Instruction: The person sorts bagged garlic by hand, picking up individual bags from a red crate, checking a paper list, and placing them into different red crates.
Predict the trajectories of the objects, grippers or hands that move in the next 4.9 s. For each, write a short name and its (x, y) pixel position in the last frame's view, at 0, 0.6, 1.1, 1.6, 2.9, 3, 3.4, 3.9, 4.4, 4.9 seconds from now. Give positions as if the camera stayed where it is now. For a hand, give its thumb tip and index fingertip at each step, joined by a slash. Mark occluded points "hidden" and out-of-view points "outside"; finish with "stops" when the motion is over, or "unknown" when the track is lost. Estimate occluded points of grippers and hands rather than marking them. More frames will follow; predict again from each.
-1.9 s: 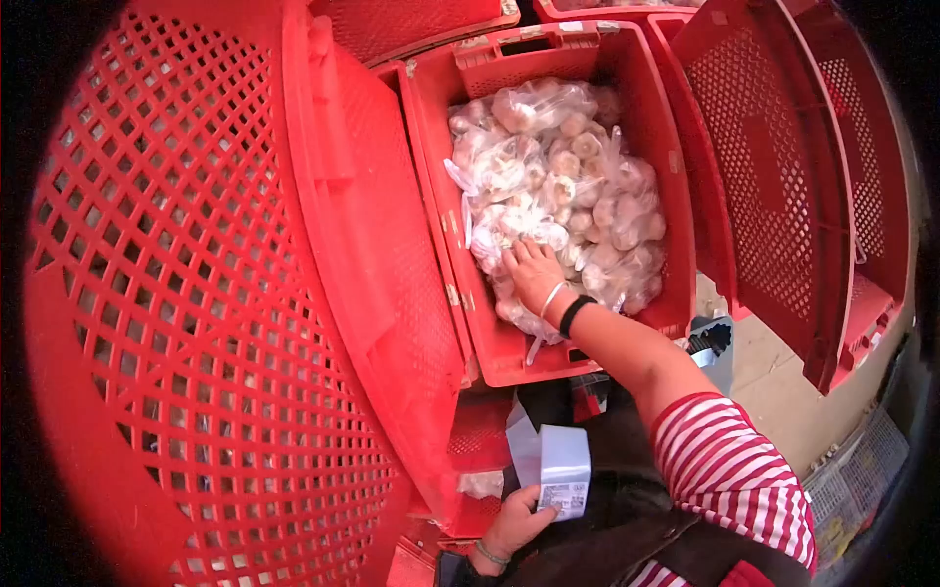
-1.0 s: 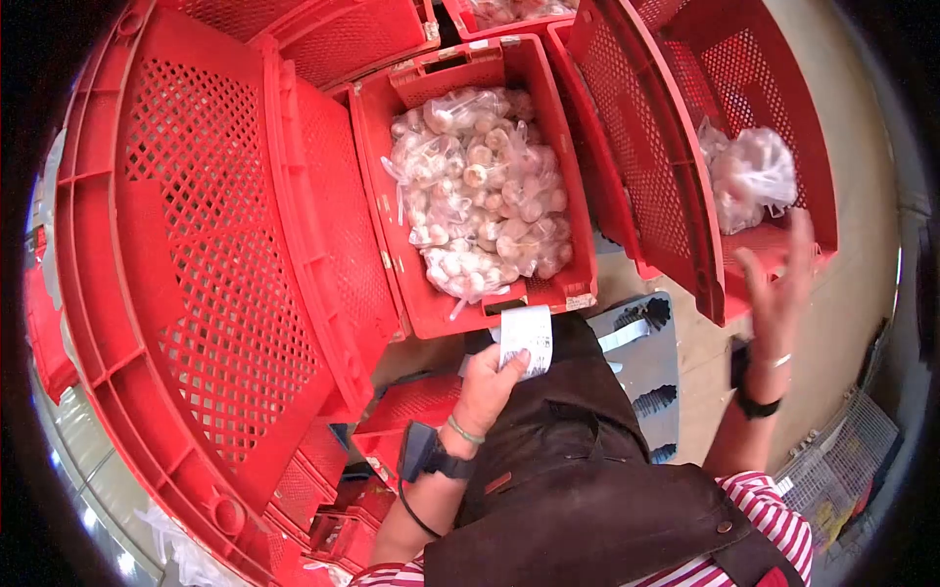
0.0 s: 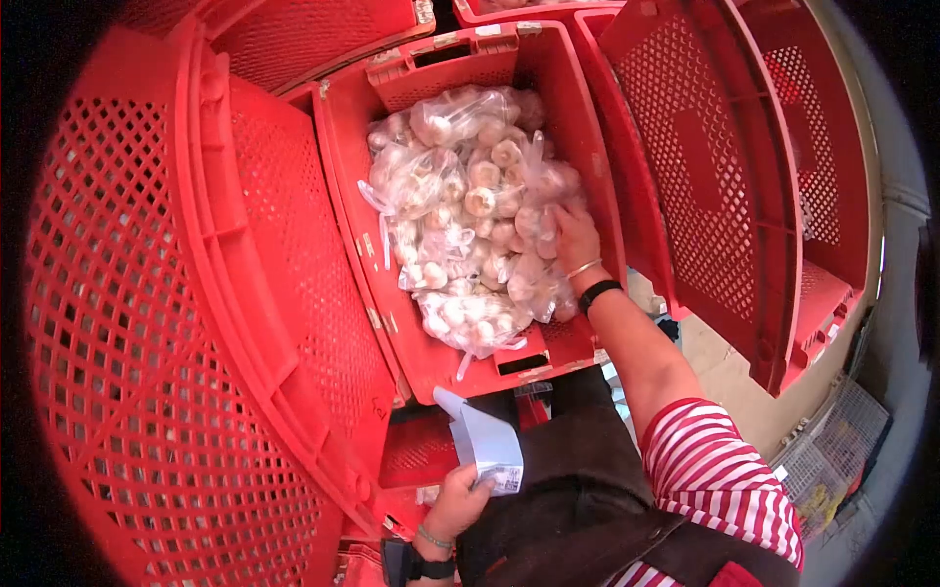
strip of white printed labels: (493, 452) (579, 509) (590, 497) (593, 452) (509, 462) (519, 472) (574, 504) (576, 471) (529, 418) (507, 438)
clear bag of garlic: (549, 208) (549, 196) (618, 245) (844, 278) hidden hidden (800, 229) (800, 229) hidden hidden
clear bag of garlic: (496, 176) (496, 176) (496, 176) (496, 176) (496, 176) (505, 170) (518, 164) (864, 273) (808, 231) (808, 231)
left hand: (495, 482)/(502, 466) (576, 539)/(582, 521) (603, 535)/(602, 513) (589, 471)/(595, 466) (514, 495)/(516, 481) (524, 504)/(524, 489) (575, 536)/(581, 524) (589, 488)/(588, 477) (553, 452)/(560, 434) (510, 470)/(515, 450)
right hand: (557, 222)/(551, 205) (549, 225)/(550, 208) (694, 260)/(691, 252) (909, 326)/(912, 306) (475, 208)/(472, 190) (477, 220)/(471, 194) (519, 191)/(528, 162) (919, 318)/(918, 295) (562, 454)/(549, 435) (512, 297)/(508, 304)

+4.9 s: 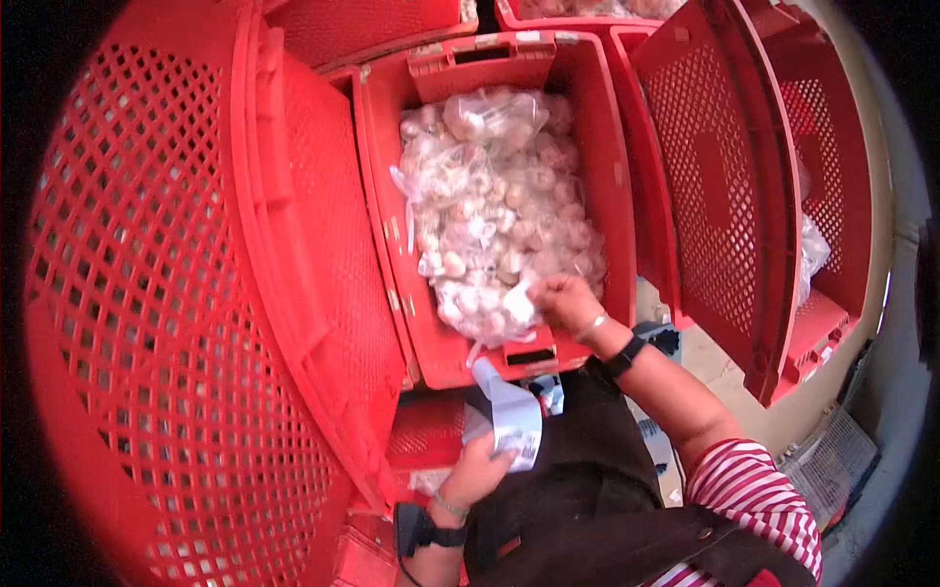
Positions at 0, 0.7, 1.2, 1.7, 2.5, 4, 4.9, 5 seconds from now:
strip of white printed labels: (514, 423) (500, 413) (570, 477) (591, 472) (485, 429) (566, 469) (510, 447) (499, 441)
clear bag of garlic: (493, 117) (491, 113) (498, 126) (876, 330) (836, 270) hidden hidden hidden
clear bag of garlic: (441, 175) (441, 175) (441, 175) (441, 175) (441, 175) (845, 238) (824, 266) (824, 266)
left hand: (514, 454)/(520, 435) (503, 449)/(511, 436) (565, 503)/(575, 496) (587, 503)/(588, 491) (486, 427)/(491, 408) (566, 503)/(563, 494) (508, 461)/(513, 442) (495, 466)/(503, 445)
right hand: (530, 290)/(526, 297) (465, 139)/(460, 123) (511, 141)/(515, 120) unknown

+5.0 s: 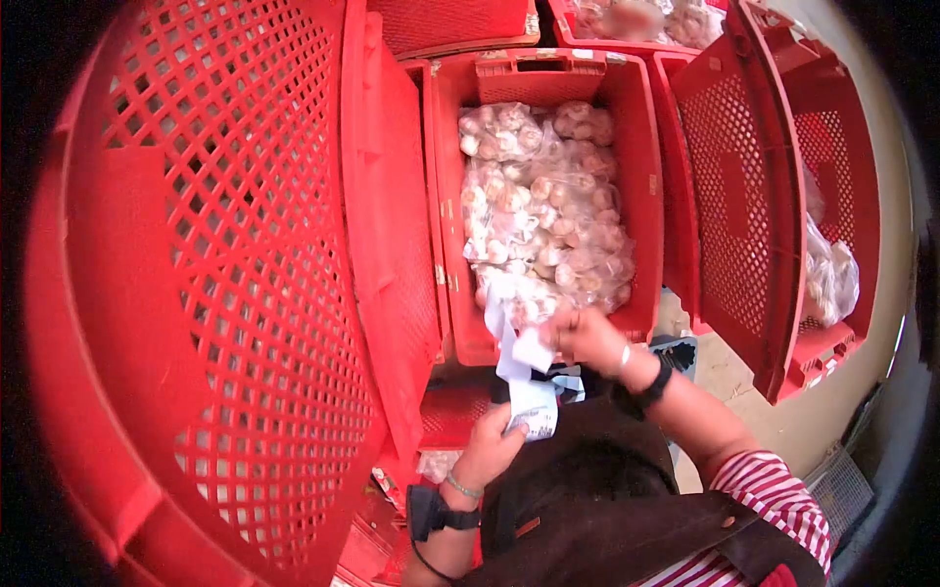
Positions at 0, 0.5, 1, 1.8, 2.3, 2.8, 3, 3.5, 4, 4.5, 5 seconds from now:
strip of white printed labels: (532, 405) (514, 423) (529, 424) (569, 450) (566, 397) (538, 423) (516, 439) (456, 516) (526, 487) (569, 455) (592, 443)
clear bag of garlic: (499, 217) (499, 217) (497, 213) (692, 281) (833, 267) (833, 267) (833, 267) (833, 267) (833, 267) hidden hidden
clear bag of garlic: (517, 293) (517, 293) (517, 293) (517, 293) (517, 293) (517, 293) (517, 293) (511, 289) (509, 296) (841, 320) (829, 255)
left hand: (526, 428)/(535, 409) (510, 455)/(516, 443) (524, 458)/(534, 446) (559, 500)/(577, 479) (571, 404)/(577, 401) (541, 433)/(543, 417) (512, 454)/(518, 437) (442, 552)/(448, 546) (522, 521)/(527, 510) (570, 479)/(569, 471) (601, 462)/(605, 444)
right hand: (545, 331)/(544, 333) (514, 182)/(512, 178) (513, 212)/(510, 200) (780, 286)/(764, 270) (718, 393)/(737, 355) (550, 420)/(542, 408) (528, 391)/(525, 389) (495, 295)/(496, 288) (507, 309)/(513, 294) (886, 376)/(888, 345) (615, 461)/(612, 448)

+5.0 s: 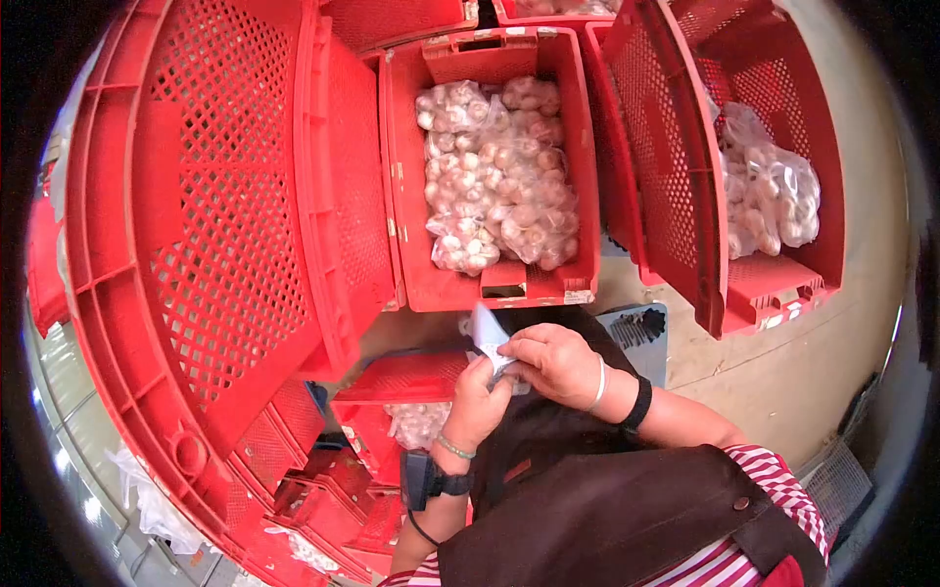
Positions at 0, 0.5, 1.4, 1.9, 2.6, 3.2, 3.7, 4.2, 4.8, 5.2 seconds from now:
strip of white printed labels: (495, 352) (465, 362) (499, 410) (520, 404) (424, 386) (382, 452) (424, 490) (499, 371) (517, 339) (540, 290)
clear bag of garlic: (538, 232) (538, 232) (537, 221) (573, 237) (753, 220) stops
red plastic crate of bagged garlic: (404, 415) (404, 415) (404, 415) (404, 415) (404, 415) (404, 415) (404, 415) (404, 415) (438, 428) (431, 430)
left hand: (511, 378)/(515, 360) (459, 386)/(467, 375) (494, 433)/(500, 427) (522, 448)/(523, 439) (428, 401)/(427, 389) (390, 470)/(381, 457) (439, 502)/(430, 490) (513, 402)/(506, 391) (515, 408)/(518, 396) (506, 413)/(504, 404)
right hand: (517, 371)/(508, 352) (500, 265)/(499, 271) (501, 240)/(502, 229) (605, 238)/(605, 216) (772, 227)/(791, 190) (686, 270)/(690, 222) (696, 289)/(685, 242) (536, 385)/(510, 385) (529, 338)/(522, 339) (551, 284)/(540, 275)

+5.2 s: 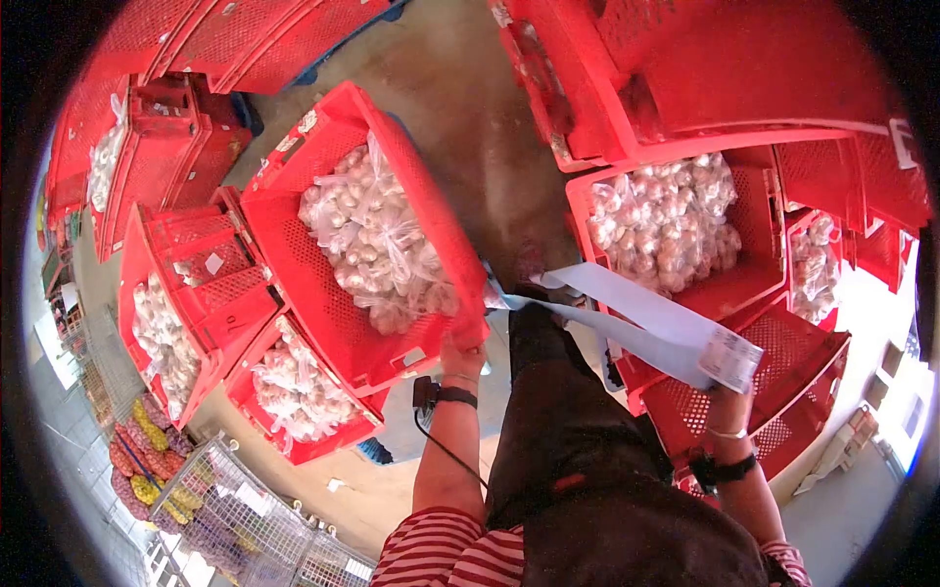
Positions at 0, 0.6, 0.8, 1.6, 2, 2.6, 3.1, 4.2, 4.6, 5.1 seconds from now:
strip of white printed labels: (712, 352) (835, 401) (833, 418) (770, 492) (812, 464) (807, 449) (775, 351) (575, 344) (584, 339) (647, 332)
clear bag of garlic: (698, 214) (698, 214) (698, 214) (698, 214) (698, 214) (698, 214) (698, 214) (672, 197) (666, 196) (727, 365)
left hand: (449, 326)/(457, 319) (537, 347)/(531, 335) (631, 418)/(624, 384) (707, 501)/(704, 487) (726, 504)/(746, 489) (755, 494)/(764, 467) (749, 359)/(747, 355) (568, 347)/(566, 353) (585, 361)/(578, 362) (648, 348)/(636, 346)
right hand: (731, 365)/(725, 350) (838, 426)/(856, 406) (855, 456)/(861, 426) (791, 530)/(793, 507) (827, 482)/(833, 452) (772, 480)/(824, 431) (775, 386)/(802, 363) (679, 210)/(682, 202) (673, 210)/(680, 202) (772, 401)/(778, 399)

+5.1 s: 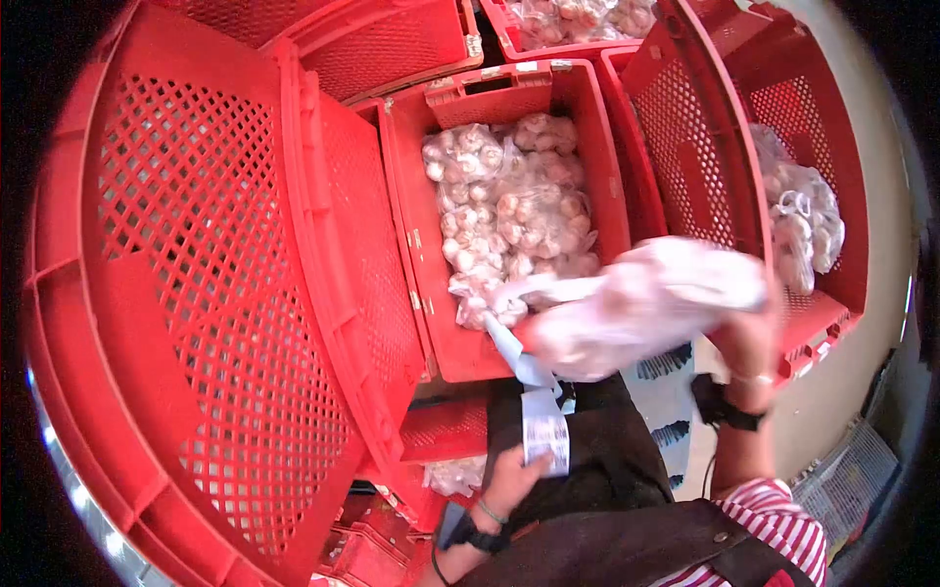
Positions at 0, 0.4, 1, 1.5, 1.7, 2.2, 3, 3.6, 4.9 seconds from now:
strip of white printed labels: (545, 437) (563, 355) (524, 386) (554, 458) (566, 474) (577, 448) (528, 382) (553, 471) (553, 391)
clear bag of garlic: (646, 305) (795, 214) (795, 214) hidden hidden hidden hidden hidden hidden
clear bag of garlic: (540, 220) (540, 220) (540, 220) (539, 221) (540, 220) (764, 236) (775, 217) hidden hidden
clear bag of garlic: hidden hidden hidden hidden hidden (540, 255) (540, 255) (531, 255) (777, 199)
left hand: (550, 456)/(553, 449) (564, 372)/(571, 364) (525, 400)/(531, 390) (544, 475)/(553, 467) (555, 496)/(567, 484) (565, 475)/(570, 472) (532, 398)/(537, 385) (544, 488)/(549, 481) (558, 401)/(565, 385)
right hand: (713, 294)/(724, 257) (746, 350)/(779, 316) (563, 280)/(561, 286) (544, 256)/(545, 239) (543, 250)/(544, 240) (813, 297)/(805, 265) (539, 379)/(537, 365) (519, 281)/(509, 261) (572, 394)/(565, 367)

